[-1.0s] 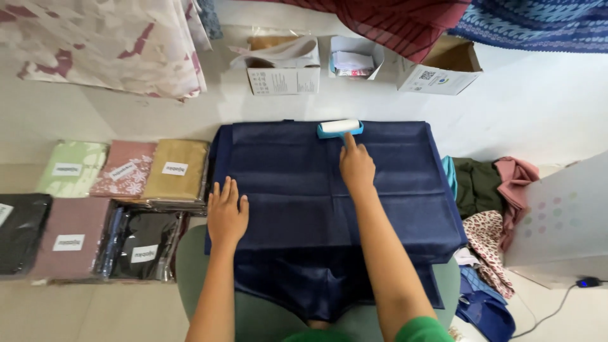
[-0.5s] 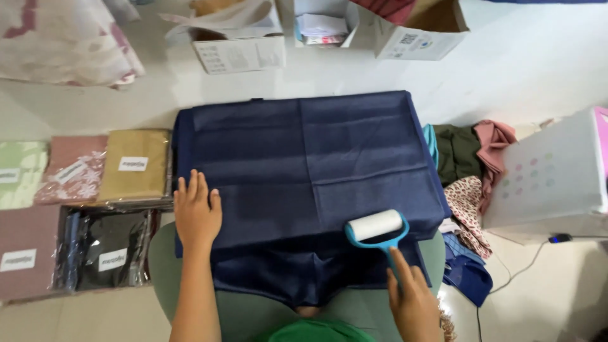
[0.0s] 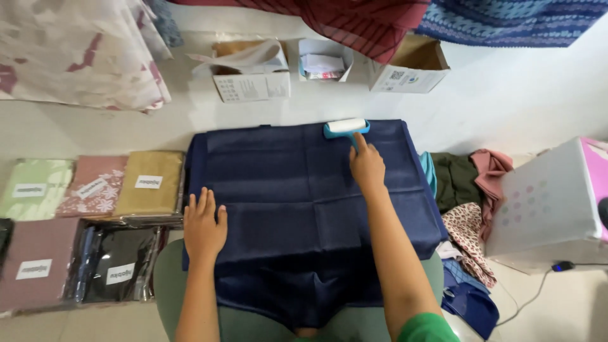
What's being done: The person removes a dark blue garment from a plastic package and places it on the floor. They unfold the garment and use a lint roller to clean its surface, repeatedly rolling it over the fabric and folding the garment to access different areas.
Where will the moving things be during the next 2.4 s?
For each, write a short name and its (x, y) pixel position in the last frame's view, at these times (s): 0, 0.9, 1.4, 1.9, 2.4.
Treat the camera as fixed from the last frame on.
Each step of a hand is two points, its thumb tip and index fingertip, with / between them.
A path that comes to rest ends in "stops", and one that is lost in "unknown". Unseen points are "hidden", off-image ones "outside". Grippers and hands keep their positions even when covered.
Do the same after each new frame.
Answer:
blue lint roller with white roll: (348, 130) (387, 153) (404, 191) (413, 170) (390, 121)
right hand: (353, 149)/(355, 134) (392, 177)/(396, 163) (412, 224)/(416, 204) (421, 200)/(427, 181) (407, 137)/(408, 121)

